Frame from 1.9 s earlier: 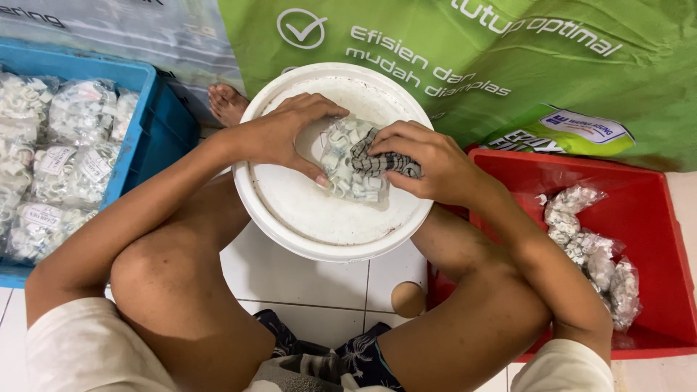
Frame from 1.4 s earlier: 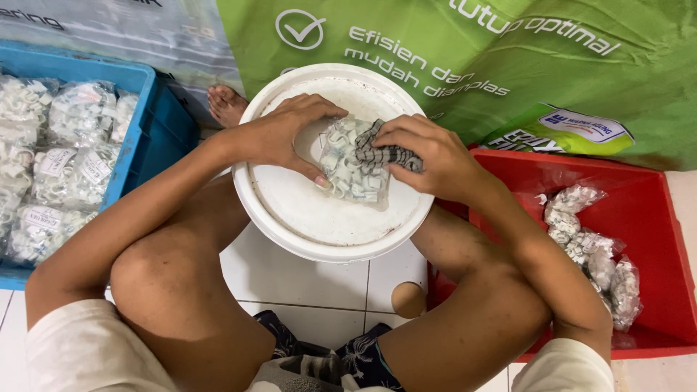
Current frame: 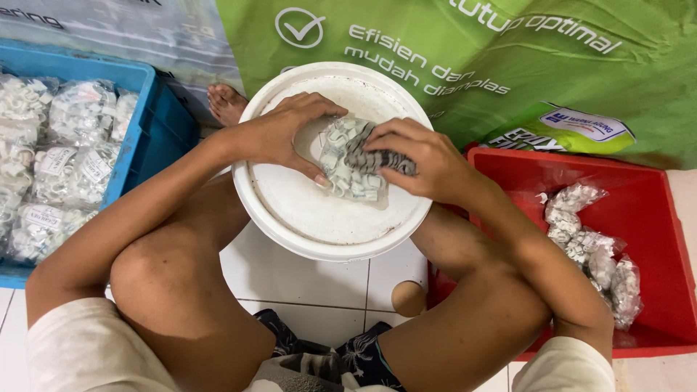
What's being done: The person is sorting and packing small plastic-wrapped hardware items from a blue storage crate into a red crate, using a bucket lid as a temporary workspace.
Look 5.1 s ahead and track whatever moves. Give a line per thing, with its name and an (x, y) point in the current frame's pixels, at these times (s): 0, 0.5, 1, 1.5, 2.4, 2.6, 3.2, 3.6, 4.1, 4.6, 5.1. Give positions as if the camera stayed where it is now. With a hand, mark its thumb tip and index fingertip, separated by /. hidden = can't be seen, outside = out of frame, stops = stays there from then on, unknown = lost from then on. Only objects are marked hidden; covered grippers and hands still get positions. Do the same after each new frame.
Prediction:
grey checked cloth: (378, 159) (379, 154) (370, 160) (356, 159) (363, 172) (378, 149) (353, 180) (349, 167) (352, 177) (356, 164) (348, 155)
right hand: (381, 170)/(369, 151) (380, 165)/(370, 147) (374, 172)/(361, 153) (359, 174)/(349, 147) (370, 183)/(352, 162) (383, 163)/(369, 141) (363, 187)/(348, 171) (357, 176)/(346, 162) (360, 184)/(345, 171) (362, 173)/(349, 158) (356, 165)/(336, 146)

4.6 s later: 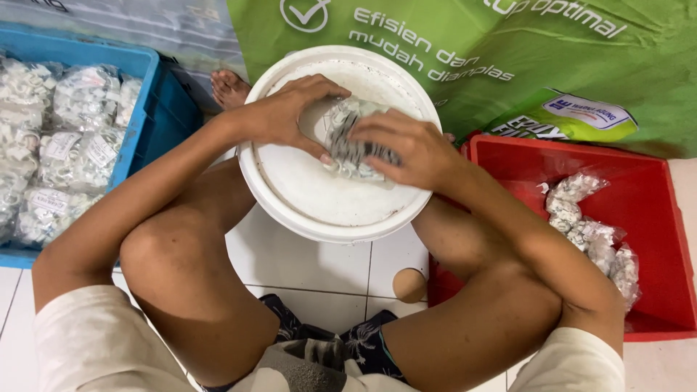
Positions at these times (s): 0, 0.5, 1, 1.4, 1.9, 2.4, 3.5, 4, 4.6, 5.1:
grey checked cloth: (359, 147) (352, 137) (346, 133) (351, 131) (348, 130) (336, 130) (387, 133) (372, 154) (391, 143) (384, 143)
right hand: (365, 157)/(353, 141) (360, 147)/(340, 129) (353, 149)/(338, 126) (357, 147)/(342, 124) (353, 147)/(338, 121) (346, 136)/(331, 121) (382, 145)/(374, 128) (373, 165)/(364, 151) (390, 153)/(383, 135) (385, 154)/(377, 139)

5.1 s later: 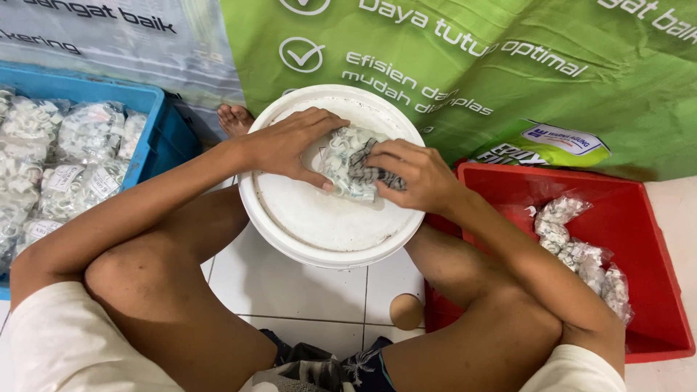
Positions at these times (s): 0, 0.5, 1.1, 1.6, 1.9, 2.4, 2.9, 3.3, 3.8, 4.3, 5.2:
grey checked cloth: (375, 170) (351, 176) (342, 166) (348, 158) (347, 167) (363, 146) (371, 143) (375, 141) (360, 145) (374, 146) (369, 154)
right hand: (376, 181)/(368, 166) (359, 190)/(344, 168) (353, 183)/(342, 164) (359, 177)/(349, 158) (357, 182)/(346, 166) (375, 162)/(365, 147) (376, 159)/(367, 142) (377, 158)/(369, 138) (368, 166)/(359, 147) (373, 167)/(366, 146) (370, 172)/(363, 149)

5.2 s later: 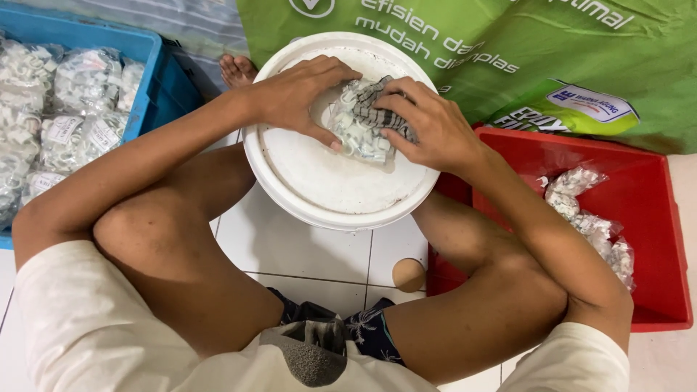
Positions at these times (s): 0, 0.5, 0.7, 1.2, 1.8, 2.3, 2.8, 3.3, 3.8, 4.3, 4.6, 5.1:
grey checked cloth: (383, 111) (370, 117) (397, 101) (397, 99) (379, 106) (381, 103) (399, 97) (397, 100) (387, 104) (392, 101) (388, 106) (390, 100)
right hand: (383, 131)/(377, 106) (379, 137)/(366, 118) (397, 118)/(397, 91) (398, 116)/(398, 92) (384, 129)/(375, 108) (388, 122)/(376, 103) (399, 116)/(397, 91) (400, 120)/(396, 97) (393, 121)/(386, 102) (396, 118)/(389, 94) (390, 124)/(384, 100) (393, 120)/(388, 92)

